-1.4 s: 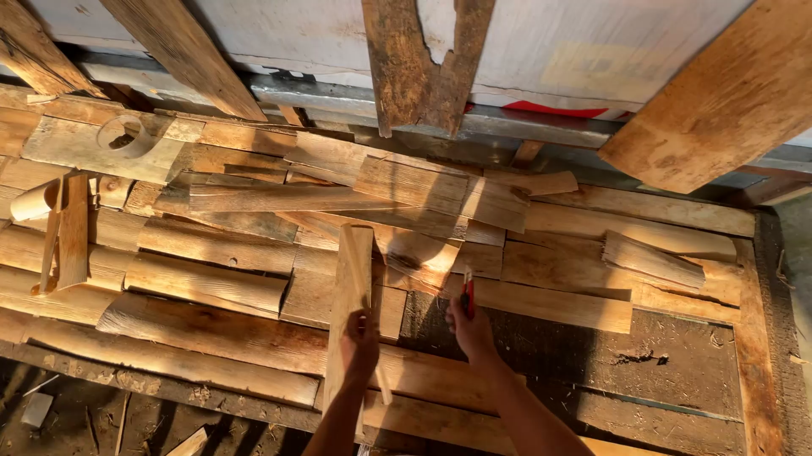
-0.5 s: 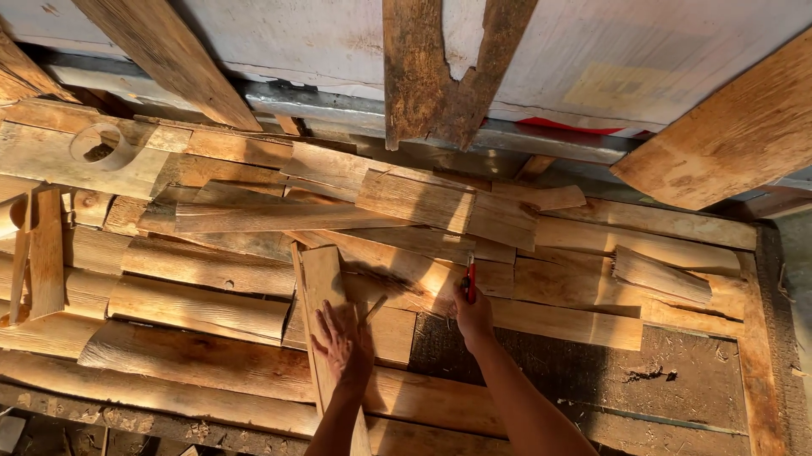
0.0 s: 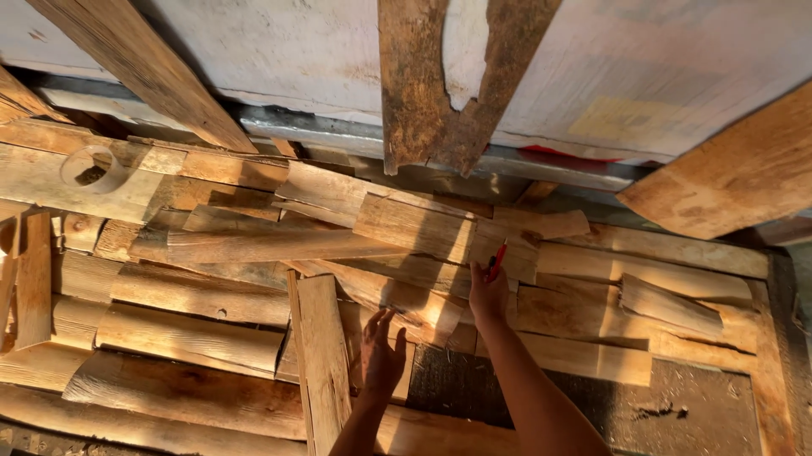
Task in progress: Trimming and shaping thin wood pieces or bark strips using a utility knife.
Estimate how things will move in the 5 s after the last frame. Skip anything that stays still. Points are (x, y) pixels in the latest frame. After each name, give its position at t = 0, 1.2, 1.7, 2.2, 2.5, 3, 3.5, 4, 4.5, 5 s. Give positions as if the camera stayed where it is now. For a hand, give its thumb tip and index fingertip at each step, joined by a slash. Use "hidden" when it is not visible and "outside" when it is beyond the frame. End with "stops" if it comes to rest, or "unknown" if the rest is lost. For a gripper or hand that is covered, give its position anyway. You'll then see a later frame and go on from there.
red utility knife: (496, 261) (554, 248) (554, 272) (543, 295) (540, 332) (540, 345) (599, 379) (641, 447) (609, 443) (598, 439)
long wide pale wood strip: (355, 200) (400, 206) (384, 248) (379, 252) (358, 255) (398, 280) (583, 318) (643, 432) (601, 426) (588, 421)
left hand: (403, 331)/(393, 311) (419, 292)/(412, 282) (395, 275)/(394, 271) (405, 284)/(399, 280) (396, 311)/(390, 304) (385, 361)/(390, 350) (481, 363)/(483, 348) (555, 402)/(556, 376) (522, 434)/(525, 387) (511, 431)/(517, 388)
right hand: (474, 262)/(481, 273) (520, 258)/(535, 262) (529, 285)/(535, 282) (512, 304)/(516, 305) (516, 336)/(518, 336) (527, 348)/(506, 351) (581, 385)/(570, 358) (612, 432)/(615, 427) (580, 428)/(581, 426) (574, 431)/(572, 428)

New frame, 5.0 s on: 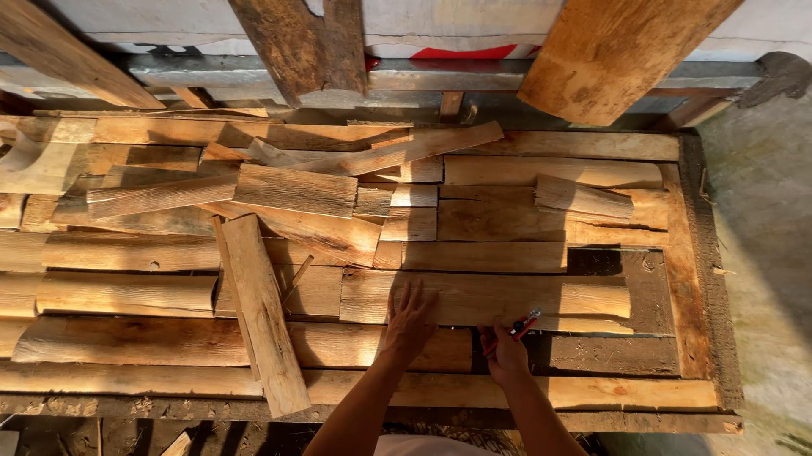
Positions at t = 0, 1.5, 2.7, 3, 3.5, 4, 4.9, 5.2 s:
red utility knife: (520, 327) (525, 322) (604, 310) (594, 314) (598, 307) (592, 311) (553, 341) (507, 341)
long wide pale wood strip: (485, 300) (473, 303) (458, 300) (464, 299) stops
right hand: (499, 323)/(500, 322) (510, 323)/(504, 329) (593, 313)/(610, 302) (582, 316)/(604, 300) (585, 309)/(606, 293) (581, 312)/(609, 299) (546, 346)/(557, 329) (502, 344)/(505, 328)

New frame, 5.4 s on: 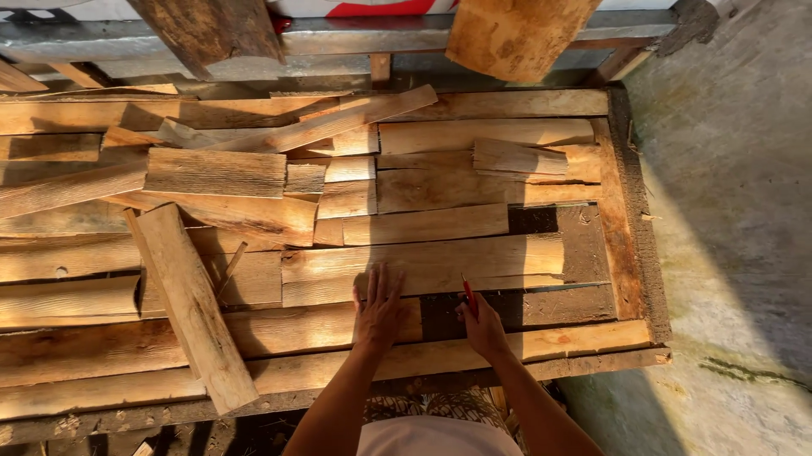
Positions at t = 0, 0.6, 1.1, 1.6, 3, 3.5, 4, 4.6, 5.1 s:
red utility knife: (471, 300) (509, 264) (506, 265) (555, 267) (523, 256) (520, 256) (515, 258) (517, 260) (518, 274)
left hand: (408, 309)/(401, 272) (408, 313)/(399, 276) (413, 301)/(401, 269) (516, 280)/(499, 232) (495, 260)/(500, 234) stops
right hand: (464, 304)/(462, 295) (515, 269)/(518, 248) (517, 273)/(521, 244) (557, 277)/(563, 255) (523, 269)/(528, 239) (520, 268)/(526, 240) (515, 270)/(520, 242) (517, 273)/(523, 244) (519, 290)/(526, 258)

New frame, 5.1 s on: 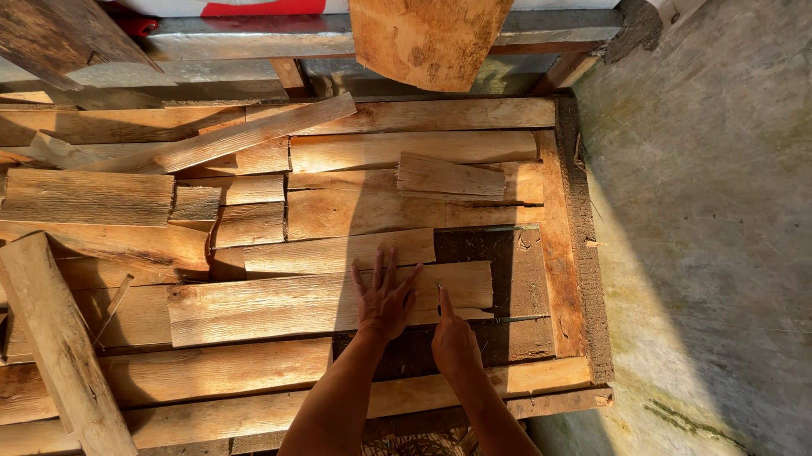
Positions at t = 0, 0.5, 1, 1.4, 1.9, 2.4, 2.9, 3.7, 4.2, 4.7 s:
red utility knife: (440, 304) (444, 318) (445, 326) (448, 330) (453, 330) (442, 285) (439, 285) (440, 287) (442, 311) (450, 340)
left hand: (416, 290)/(420, 260) (416, 291)/(422, 262) (426, 303)/(422, 263) (437, 322)/(424, 263) (433, 317)/(424, 261) stops
right hand: (440, 323)/(450, 286) (444, 344)/(453, 307) (445, 355)/(452, 316) (447, 359)/(454, 318) (450, 358)/(459, 319) (442, 300)/(449, 267) (438, 300)/(446, 266) (440, 304)/(446, 272) (441, 337)/(449, 300) (448, 369)/(455, 330)

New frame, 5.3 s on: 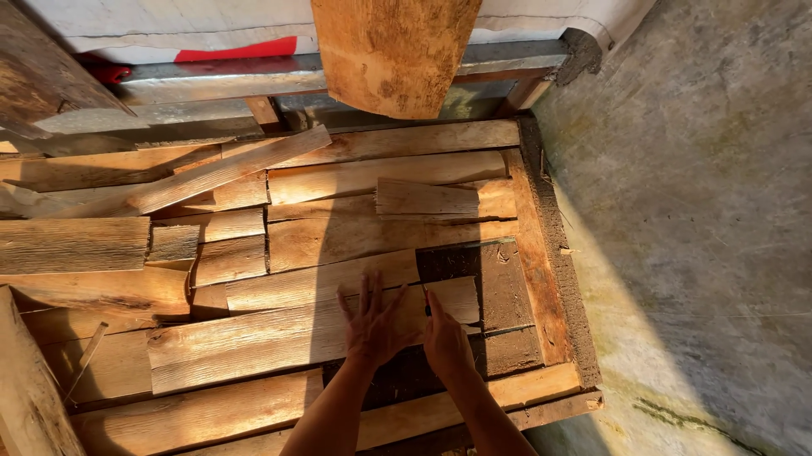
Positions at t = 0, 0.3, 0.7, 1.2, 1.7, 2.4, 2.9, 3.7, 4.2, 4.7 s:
red utility knife: (428, 307) (426, 304) (425, 303) (427, 314) (432, 337) (429, 311) (426, 306) (444, 357) (474, 297) (473, 299)
long wide pale wood strip: (313, 334) (314, 332) (315, 333) (315, 333) (316, 331) (315, 333) (317, 333) (298, 334) (292, 337) (291, 336)
right hand: (428, 319)/(433, 290) (426, 316)/(430, 289) (426, 313)/(430, 289) (430, 331)/(433, 298) (435, 370)/(439, 328) (429, 324)/(434, 293) (427, 320)/(431, 290) (439, 381)/(450, 345) (467, 309)/(478, 310) (463, 311)/(473, 302)

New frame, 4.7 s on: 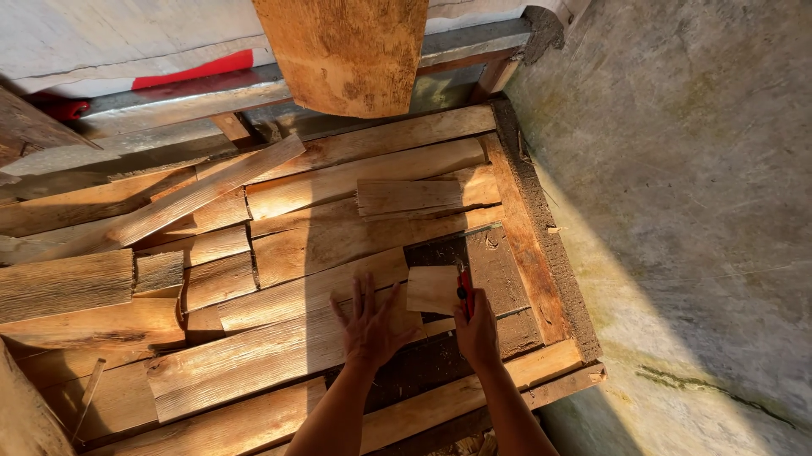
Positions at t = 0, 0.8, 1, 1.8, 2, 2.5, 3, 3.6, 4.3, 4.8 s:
red utility knife: (466, 293) (437, 304) (423, 308) (436, 335) (445, 318) (454, 310) (512, 281) (553, 280) (585, 309) (476, 316)
long wide pale wood strip: (285, 351) (289, 352) (288, 350) (285, 353) (288, 353) (287, 347) (289, 348) (285, 349) (296, 342) (306, 349)
small square wood offcut: (433, 290) (485, 278) (485, 278) (485, 278) (485, 278) (485, 278) (486, 277) (521, 264) hidden hidden
left hand: (417, 332)/(396, 282) (400, 317)/(401, 289) (399, 315)/(401, 289) (398, 313)/(399, 288) (399, 313)/(401, 287) (397, 311)/(398, 285) (397, 317)/(388, 288) (411, 317)/(402, 293) (414, 337)/(407, 323) (375, 367)/(373, 358)
right hand: (457, 306)/(466, 296) (435, 322)/(444, 286) (424, 326)/(428, 290) (437, 360)/(438, 321) (439, 332)/(452, 300) (466, 315)/(468, 311) (493, 288)/(500, 287) (527, 281)/(531, 287) (577, 302)/(560, 300) (464, 329)/(469, 339)

